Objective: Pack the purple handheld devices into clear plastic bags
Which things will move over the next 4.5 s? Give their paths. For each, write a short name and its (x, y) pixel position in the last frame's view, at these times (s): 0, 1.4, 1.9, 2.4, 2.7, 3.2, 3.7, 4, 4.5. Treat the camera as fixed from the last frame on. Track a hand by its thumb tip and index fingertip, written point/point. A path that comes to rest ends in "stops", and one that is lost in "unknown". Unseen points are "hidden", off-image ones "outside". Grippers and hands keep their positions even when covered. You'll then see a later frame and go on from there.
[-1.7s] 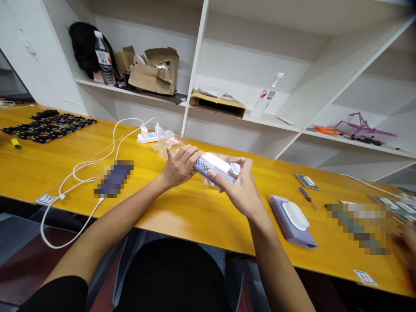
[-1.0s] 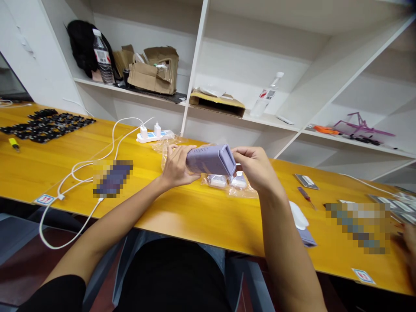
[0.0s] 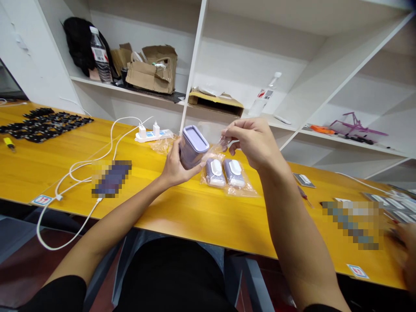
purple device with white lid: (192, 147) (190, 177) (192, 181) (196, 182) (197, 182) (196, 179) (196, 174) stops
clear plastic bag: (203, 153) (193, 163) (198, 166) (201, 168) (202, 168) (200, 167) (200, 161) stops
left hand: (204, 165)/(188, 141) (195, 151)/(193, 141) (196, 148)/(196, 143) (202, 156)/(195, 153) (201, 155)/(195, 153) (201, 150)/(192, 153) (198, 146)/(191, 150) (194, 143)/(188, 151) (193, 145)/(186, 140)
right hand: (218, 133)/(225, 137) (215, 140)/(209, 146) (196, 172)/(195, 164) (207, 165)/(205, 164) (221, 156)/(211, 157) (216, 157)/(217, 160) (223, 155)/(222, 154) (224, 154)/(221, 160) (225, 154)/(226, 156)

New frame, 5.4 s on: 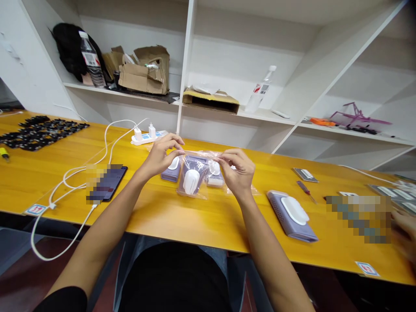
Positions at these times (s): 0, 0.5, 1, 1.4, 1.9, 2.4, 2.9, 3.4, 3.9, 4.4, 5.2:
purple device with white lid: (192, 176) (193, 177) (193, 178) (191, 179) (190, 177) (191, 169) stops
purple device with white lid: (172, 169) (172, 169) (172, 169) (172, 169) (172, 169) (172, 169) (172, 169) (172, 169) (169, 172) (165, 178) (165, 178)
clear plastic bag: (160, 145) (160, 145) (160, 145) (160, 145) (160, 145) (160, 145) (160, 145) (160, 145) (160, 145) (161, 142) (197, 128)
left hand: (184, 151)/(182, 155) (185, 149)/(185, 157) (191, 171)/(190, 152) (192, 165)/(186, 152) (191, 159)/(185, 148) (193, 151)/(187, 144) (196, 155)/(192, 148) (191, 156)/(189, 151) (177, 163)/(175, 162) (162, 156)/(157, 141) (163, 138)/(167, 139)
right hand: (216, 156)/(217, 160) (219, 155)/(218, 162) (217, 154)/(218, 161) (201, 167)/(206, 156) (201, 163)/(204, 154) (222, 149)/(224, 154) (219, 153)/(220, 155) (221, 152)/(222, 155) (222, 151)/(222, 155) (220, 153)/(221, 155) (221, 154)/(230, 143)

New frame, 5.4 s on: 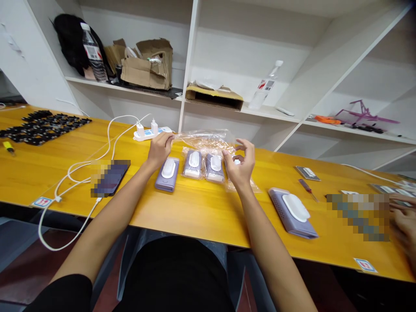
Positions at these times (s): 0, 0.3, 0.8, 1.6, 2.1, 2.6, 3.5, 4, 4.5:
clear plastic bag: (203, 140) (203, 146) (202, 145) (198, 143) (194, 133) (195, 144) (196, 164) (196, 157) (195, 158)
left hand: (172, 137)/(175, 139) (171, 139)/(175, 140) (167, 139)/(171, 139) (168, 137)/(170, 139) (162, 124)/(168, 138) (164, 131)/(161, 138) (172, 143)/(167, 147) (154, 123)/(154, 134) (169, 132)/(166, 141)
right hand: (223, 150)/(233, 140) (240, 142)/(238, 148) (232, 144)/(230, 151) (226, 154)/(230, 157) (229, 153)/(235, 158) (229, 152)/(234, 157) (228, 161)/(232, 162) (233, 159)/(241, 162) (228, 160)/(236, 161)

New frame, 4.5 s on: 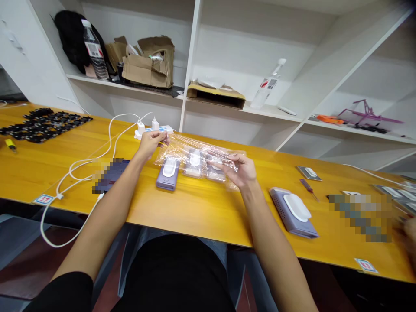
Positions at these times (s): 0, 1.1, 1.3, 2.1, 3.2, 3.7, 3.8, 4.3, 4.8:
clear plastic bag: (196, 157) (204, 163) (210, 167) (219, 180) (222, 180) (220, 174) (219, 173) (209, 165) (206, 164)
left hand: (170, 131)/(167, 139) (172, 129)/(169, 138) (179, 133)/(177, 143) (192, 141)/(190, 150) (193, 142)/(191, 151) (185, 135)/(181, 147) (183, 135)/(180, 146) (175, 129)/(173, 142) (170, 126)/(169, 138)
right hand: (229, 159)/(238, 160) (220, 166)/(205, 157) unknown

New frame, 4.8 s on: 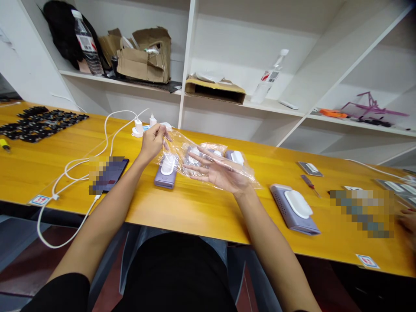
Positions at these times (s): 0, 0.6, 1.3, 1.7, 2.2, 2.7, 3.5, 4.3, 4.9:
clear plastic bag: (205, 161) (195, 155) (204, 162) (206, 164) (206, 162) (197, 155) (224, 154) (221, 136) (212, 142)
left hand: (167, 122)/(166, 136) (155, 120)/(155, 133) (167, 124)/(166, 136) (170, 124)/(169, 137) (172, 125)/(171, 136) (159, 118)/(161, 131) (204, 174)/(210, 164) (208, 152)/(202, 141) (209, 172)/(215, 146)
right hand: (217, 159)/(196, 148) (220, 156)/(197, 146) (203, 173)/(191, 156) (200, 168)/(188, 157) (203, 161)/(187, 152) (217, 155)/(205, 158) (236, 141)/(222, 146) (220, 150)/(223, 138) (221, 154)/(213, 145)

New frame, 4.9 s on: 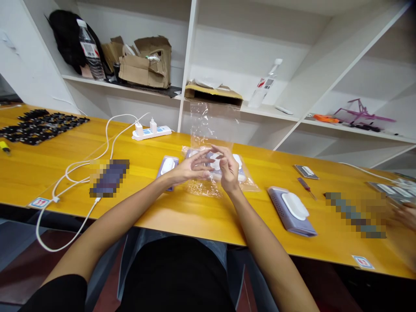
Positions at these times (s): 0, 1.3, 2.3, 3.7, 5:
purple device with white lid: (167, 169) (166, 173) (176, 178) (202, 155) (200, 157)
clear plastic bag: (211, 146) (145, 124) (157, 124) (169, 148) (181, 158)
left hand: (208, 175)/(214, 150) (137, 114)/(147, 123) (166, 132)/(156, 119) (180, 151)/(185, 141) (196, 161)/(195, 144)
right hand: (220, 157)/(213, 148) (160, 207)/(157, 179) (179, 197)/(180, 164) (199, 164)/(206, 149) (198, 166)/(210, 144)

